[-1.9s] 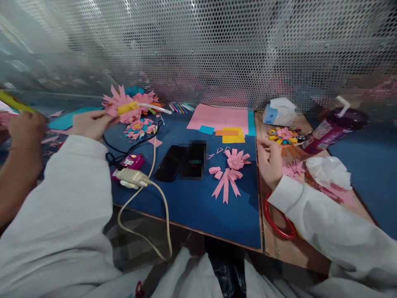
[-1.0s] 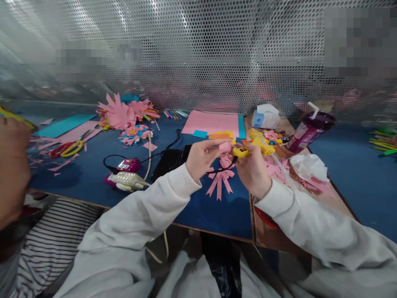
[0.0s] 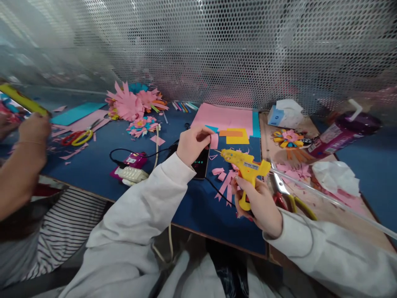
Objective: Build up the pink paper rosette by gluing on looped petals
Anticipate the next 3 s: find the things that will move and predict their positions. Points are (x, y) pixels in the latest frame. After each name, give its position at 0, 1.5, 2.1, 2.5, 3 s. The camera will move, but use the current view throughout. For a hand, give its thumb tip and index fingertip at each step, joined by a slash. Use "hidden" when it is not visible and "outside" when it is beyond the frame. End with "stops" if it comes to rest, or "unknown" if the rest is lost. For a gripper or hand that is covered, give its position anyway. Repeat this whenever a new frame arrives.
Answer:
right hand: (235, 176)/(234, 187) (236, 175)/(238, 186) (237, 175)/(240, 187) (237, 174)/(239, 185) (239, 171)/(240, 181)

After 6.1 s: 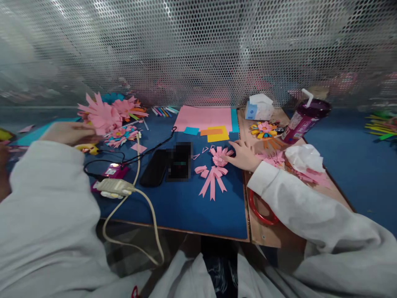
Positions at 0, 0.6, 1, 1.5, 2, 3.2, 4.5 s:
pink paper rosette: (220, 156) (220, 157) (219, 156) (213, 157) (214, 157) (217, 158) (224, 144)
looped pink paper petal: hidden (198, 164) (212, 156) (210, 158) (212, 158) (211, 152) (207, 152)
right hand: (223, 156)/(227, 145) (222, 159)/(228, 154) (220, 149)/(221, 152) (215, 159)/(214, 159) (217, 160)/(219, 162) (226, 154)/(229, 154) (231, 147)/(236, 133)

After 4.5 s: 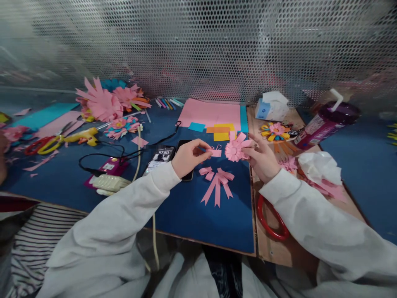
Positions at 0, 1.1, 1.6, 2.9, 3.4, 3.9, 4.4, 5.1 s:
pink paper rosette: (236, 147) (227, 156) (227, 157) (226, 158) stops
right hand: (242, 150)/(247, 134) (235, 157)/(239, 137) (234, 157)/(238, 138) (233, 157)/(237, 139) (234, 157)/(237, 140) (233, 156)/(237, 138) (235, 160)/(240, 138) (233, 160)/(238, 139)

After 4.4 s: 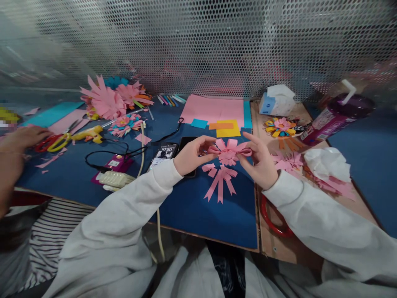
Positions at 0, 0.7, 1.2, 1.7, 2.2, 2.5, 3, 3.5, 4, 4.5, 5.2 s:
pink paper rosette: (227, 152) (227, 154) (227, 154) (226, 165) (228, 170) (228, 171) (227, 172) (232, 147) (226, 153) (222, 155) (223, 154)
looped pink paper petal: (213, 150) (213, 151) (212, 152) (215, 161) (215, 170) (215, 171) (214, 171) hidden hidden hidden hidden
left hand: (219, 157)/(217, 143) (219, 157)/(217, 147) (220, 161)/(219, 145) (219, 162)/(222, 154) (221, 171)/(222, 167) (221, 171)/(224, 167) (220, 172)/(225, 168) (215, 156)/(213, 128) (212, 150)/(212, 147) (213, 162)/(209, 153) (215, 161)/(214, 151)
right hand: (238, 156)/(243, 134) (236, 157)/(241, 135) (237, 158)/(242, 136) (239, 173)/(230, 171) (240, 187)/(228, 193) (241, 186)/(230, 191) (238, 186)/(232, 190) (242, 150)/(247, 130) (232, 151)/(234, 136) (230, 152)/(230, 138) (231, 151)/(232, 141)

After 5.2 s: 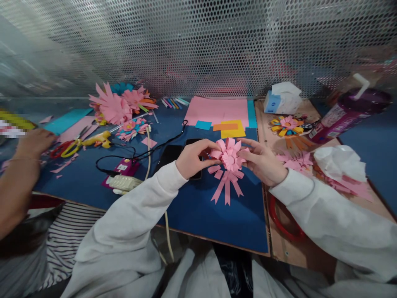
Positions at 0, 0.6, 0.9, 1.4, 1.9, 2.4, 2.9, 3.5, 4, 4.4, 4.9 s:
pink paper rosette: (229, 156) (229, 155) (230, 154) (226, 158) (225, 165) stops
left hand: (221, 162)/(220, 152) (222, 161)/(218, 151) (222, 161)/(219, 151) (214, 166)/(209, 151) (212, 174)/(208, 166) (210, 175)/(209, 169) (213, 173)/(209, 168) (212, 174)/(207, 170) (209, 161)/(206, 163) (209, 158)/(211, 154) (212, 160)/(214, 157)
right hand: (238, 152)/(238, 141) (238, 151)/(240, 139) (239, 152)/(240, 138) (234, 154)/(235, 142) (231, 159)/(229, 148) (234, 157)/(228, 151) (239, 177)/(238, 172) (241, 171)/(239, 169) (247, 164)/(242, 161) (243, 162)/(240, 162) (230, 171)/(228, 163)

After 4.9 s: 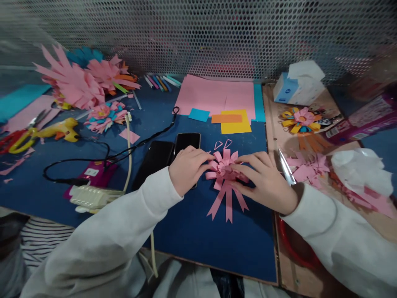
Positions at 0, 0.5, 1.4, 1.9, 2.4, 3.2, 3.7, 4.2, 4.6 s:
pink paper rosette: (225, 169) (232, 145) (233, 181) (232, 180) (234, 182) (234, 181) stops
left hand: (211, 164)/(213, 160) (218, 156)/(209, 129) (234, 182)/(231, 174) (235, 180)/(231, 174) (238, 185)/(228, 170) (237, 182)/(229, 169) (237, 181)/(228, 170) (236, 181)/(226, 170) (237, 181)/(225, 167)
right hand: (233, 181)/(231, 169) (248, 156)/(243, 152) (244, 173)/(246, 171) (243, 170)/(248, 171) (244, 173)/(243, 166) (246, 171)/(252, 171) (246, 170)/(255, 172) (241, 175)/(242, 168) (241, 179)/(238, 172)

